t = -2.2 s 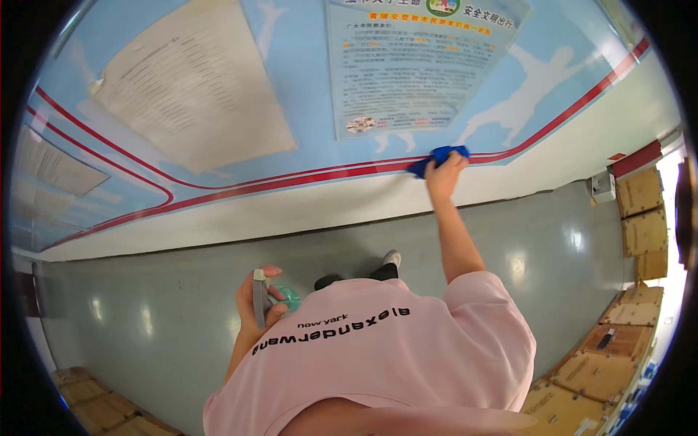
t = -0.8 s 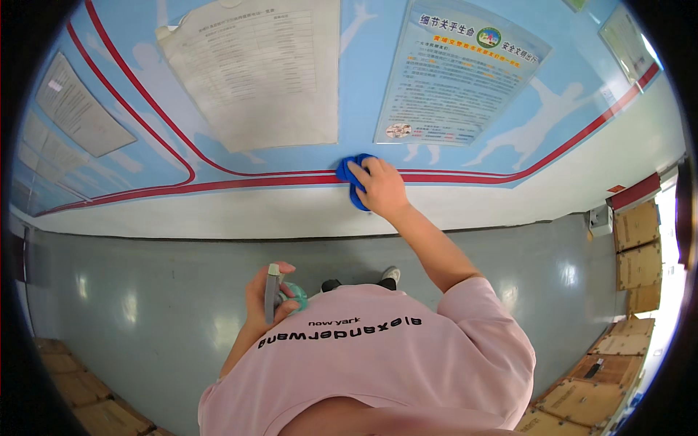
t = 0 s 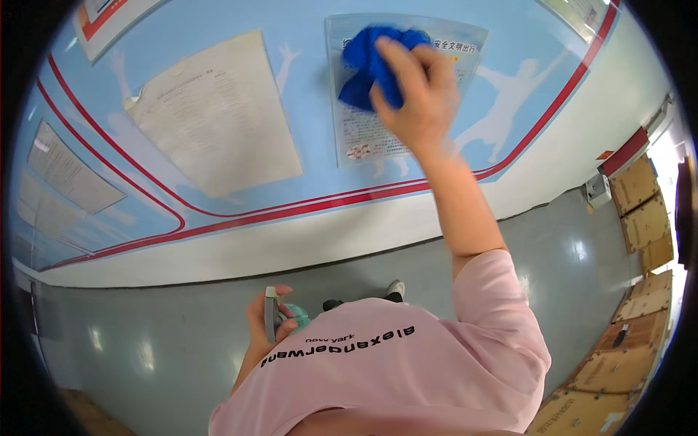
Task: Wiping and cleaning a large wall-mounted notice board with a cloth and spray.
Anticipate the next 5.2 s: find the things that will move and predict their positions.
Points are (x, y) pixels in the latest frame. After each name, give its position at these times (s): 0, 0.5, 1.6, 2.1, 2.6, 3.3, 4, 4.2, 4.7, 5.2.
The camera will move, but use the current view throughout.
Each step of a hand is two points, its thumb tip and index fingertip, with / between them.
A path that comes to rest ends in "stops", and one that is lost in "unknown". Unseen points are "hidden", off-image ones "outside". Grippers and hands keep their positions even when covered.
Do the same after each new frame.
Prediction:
blue cleaning cloth: (376, 60) (350, 143) (503, 18) (548, 104) outside (477, 112) (554, 56) (541, 37) (445, 174) (471, 99)
green spray bottle with grey trigger: (280, 315) (283, 311) (283, 310) (286, 310) (288, 310) (294, 305) (293, 316) (301, 315) (366, 287) (389, 301)
left hand: (296, 325)/(283, 292) (299, 323)/(287, 290) (299, 314)/(285, 286) (303, 317)/(288, 287) (306, 317)/(292, 286) (313, 311)/(301, 281) (311, 324)/(294, 292) (318, 322)/(298, 290) (389, 293)/(360, 265) (412, 298)/(373, 278)
right hand: (371, 88)/(367, 49) (356, 160)/(340, 146) (501, 26)/(509, 1) (549, 105)/(562, 107) outside (472, 124)/(481, 97) (549, 72)/(557, 45) (529, 47)/(545, 28) (442, 189)/(436, 177) (476, 119)/(466, 106)

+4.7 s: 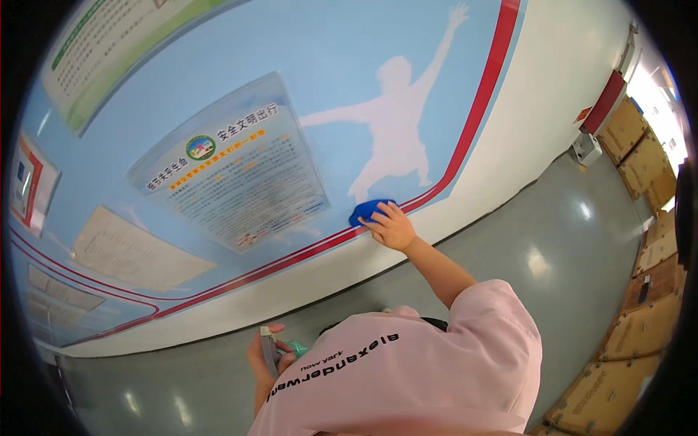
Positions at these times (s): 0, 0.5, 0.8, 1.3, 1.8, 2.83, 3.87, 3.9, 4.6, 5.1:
blue cleaning cloth: (370, 211) (343, 142) (333, 163) (350, 129) (470, 19) hidden (421, 137) (432, 118) (351, 219) (463, 97)
green spray bottle with grey trigger: (278, 350) (306, 357) (317, 359) (318, 354) (316, 350) (324, 345) (327, 345) (327, 346) (327, 355) (330, 358)
left hand: (293, 355)/(277, 329) (321, 356)/(296, 336) (331, 359)/(303, 340) (334, 351)/(306, 334) (330, 347)/(304, 330) (340, 341)/(315, 324) (342, 347)/(317, 327) (342, 347)/(316, 328) (344, 356)/(316, 337) (344, 359)/(315, 340)
right hand: (371, 227)/(360, 219) (359, 160)/(336, 155) (329, 182)/(324, 178) (361, 153)/(342, 148) (471, 30)/(464, 6) unknown

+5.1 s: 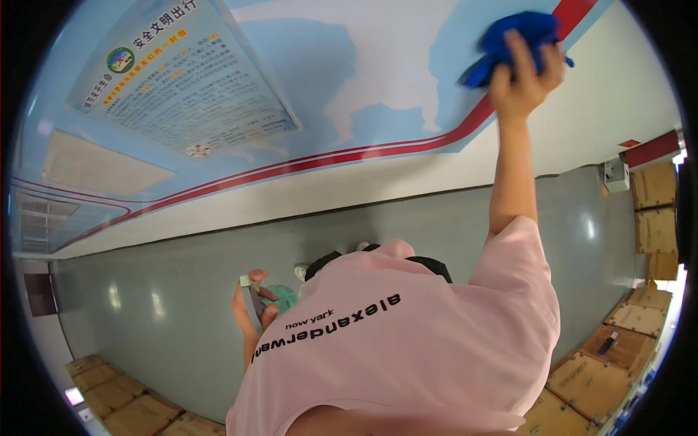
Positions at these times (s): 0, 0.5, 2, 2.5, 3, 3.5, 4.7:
blue cleaning cloth: (513, 44) (396, 152) (358, 162) (312, 173) (332, 138) (279, 144) (245, 165)
green spray bottle with grey trigger: (265, 302) (266, 295) (264, 295) (265, 300) (259, 298) (256, 297) (217, 285)
left hand: (277, 309)/(258, 276) (280, 303)/(263, 267) (280, 304)/(263, 269) (280, 305)/(260, 276) (278, 300)/(257, 276) (272, 298)/(253, 276) (234, 283)/(214, 267)
right hand: (492, 64)/(484, 41) (402, 160)/(390, 148) (368, 158)/(373, 153) (315, 158)/(307, 144) (332, 152)/(332, 153) (283, 163)/(278, 161) (260, 173)/(248, 171)

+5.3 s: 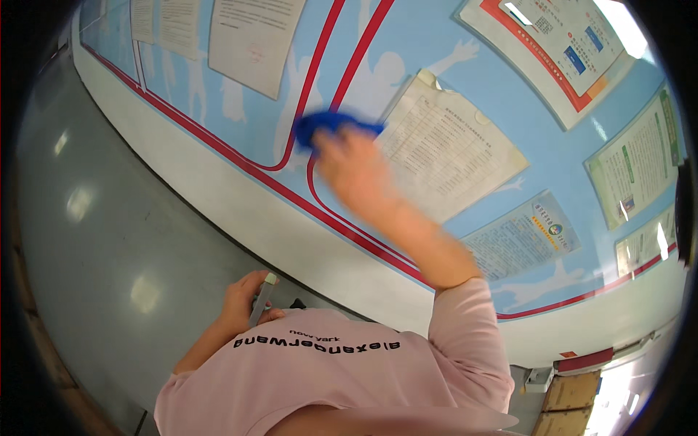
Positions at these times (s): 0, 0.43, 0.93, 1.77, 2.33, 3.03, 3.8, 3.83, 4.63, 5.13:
blue cleaning cloth: (330, 129) (330, 103) (319, 147) (546, 170) (614, 109) (635, 81) (636, 53) hidden hidden hidden
green spray bottle with grey trigger: (262, 300) (249, 301) (250, 304) (265, 299) (266, 292) (263, 285) (289, 278) (290, 278) stops
left hand: (286, 317)/(273, 283) (275, 316)/(258, 283) (273, 319)/(258, 287) (284, 320)/(273, 287) (281, 313)/(275, 282) (274, 297)/(268, 274) (298, 286)/(294, 265) (300, 287)/(295, 266) (305, 285)/(303, 270) (296, 278)/(300, 270)
right hand: (327, 166)/(321, 154) (325, 135)/(323, 117) (324, 167)/(320, 156) (547, 179)/(551, 158) (618, 105)/(624, 89) (632, 75)/(637, 73) unknown

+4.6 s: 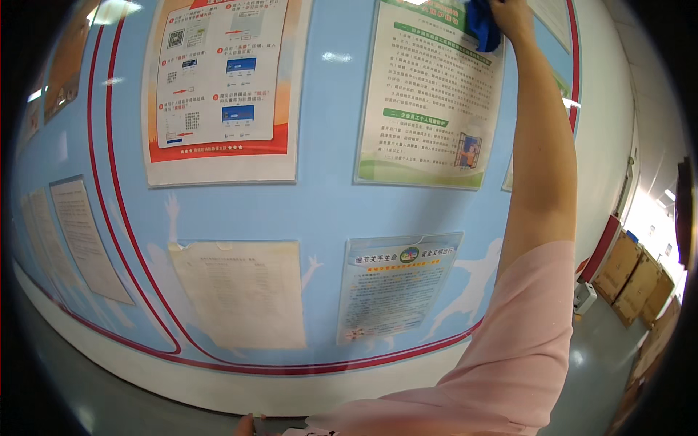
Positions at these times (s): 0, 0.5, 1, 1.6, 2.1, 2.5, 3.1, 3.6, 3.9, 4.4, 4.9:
blue cleaning cloth: (482, 24) (546, 11) (484, 20) (501, 20) (514, 21) (509, 23) (501, 26) outside outside (168, 50) (89, 126)
green spray bottle with grey trigger: (260, 426) (260, 425) (260, 423) (259, 419) (258, 423) (264, 414) (260, 420) (265, 423) (254, 428) outside outside
left hand: (265, 427)/(259, 415) (260, 423)/(259, 416) (254, 414)/(253, 412) (256, 419)/(252, 407) (261, 426)/(255, 409) (273, 419)/(263, 402) (264, 420)/(259, 404) (263, 424)/(258, 414) (254, 430)/(246, 418) outside/(232, 434) outside
right hand: outside outside outside outside (515, 15)/(520, 8) outside outside outside outside outside (101, 117)/(93, 114)

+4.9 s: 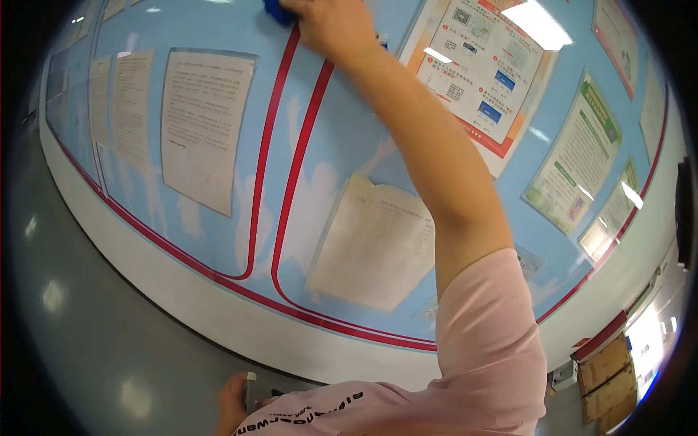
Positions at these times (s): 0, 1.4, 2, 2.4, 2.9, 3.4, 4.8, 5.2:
blue cleaning cloth: (279, 11) (354, 138) (518, 214) (456, 200) (504, 215) (568, 255) hidden (599, 208)
green spray bottle with grey trigger: (251, 392) (250, 397) (263, 391) (264, 388) (273, 384) (315, 388) (352, 400) (368, 403)
left hand: (265, 402)/(247, 381) (259, 405)/(253, 384) (277, 402)/(267, 379) (273, 399)/(271, 377) (281, 396)/(282, 373) (321, 401)/(324, 377) (361, 406)/(353, 392) (373, 412)/(373, 395)
right hand: (303, 10)/(290, 2) (369, 169)/(356, 139) (521, 232)/(518, 214) (464, 224)/(453, 203) (509, 235)/(505, 215) (565, 268)/(571, 252) (631, 149)/(631, 144) (613, 173)/(614, 169)

